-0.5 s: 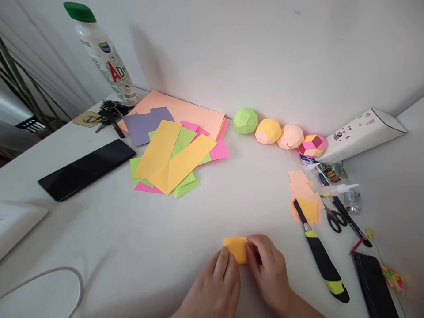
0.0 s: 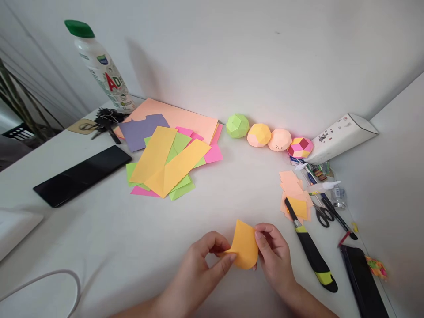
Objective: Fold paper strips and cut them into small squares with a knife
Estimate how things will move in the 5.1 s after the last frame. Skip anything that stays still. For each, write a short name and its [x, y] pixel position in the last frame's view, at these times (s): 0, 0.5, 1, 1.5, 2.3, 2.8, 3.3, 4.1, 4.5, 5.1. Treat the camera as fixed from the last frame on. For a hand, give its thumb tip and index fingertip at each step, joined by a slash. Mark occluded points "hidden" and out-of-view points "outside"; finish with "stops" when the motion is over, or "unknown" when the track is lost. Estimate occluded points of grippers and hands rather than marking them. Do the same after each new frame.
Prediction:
yellow-orange square of paper: [243, 246] outside [219, 269] [221, 268] [214, 248] [213, 242] [214, 241] [232, 232] [234, 245] [237, 253]
left hand: [233, 252]/[230, 256] [243, 307]/[239, 300] [227, 236]/[223, 227] [216, 246]/[214, 262] [202, 244]/[198, 240] [222, 279]/[225, 261] [223, 272]/[224, 252] [223, 241]/[223, 226] [228, 239]/[217, 254] [235, 252]/[224, 261]
right hand: [256, 231]/[253, 232] [249, 279]/[239, 283] [244, 271]/[239, 279] [237, 280]/[239, 294] [227, 235]/[221, 241] [230, 237]/[224, 246] [230, 238]/[221, 239] [248, 222]/[241, 221] [242, 229]/[239, 223] [246, 233]/[247, 236]

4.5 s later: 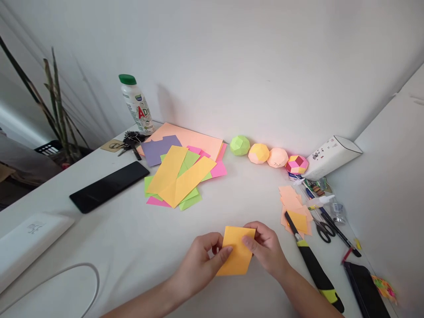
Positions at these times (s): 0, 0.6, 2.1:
yellow-orange square of paper: [237, 251] [240, 259] [240, 273]
left hand: [232, 245]/[221, 260] [238, 256]/[227, 266] [234, 294]/[232, 293]
right hand: [243, 236]/[241, 232] [248, 238]/[249, 243] [247, 285]/[247, 292]

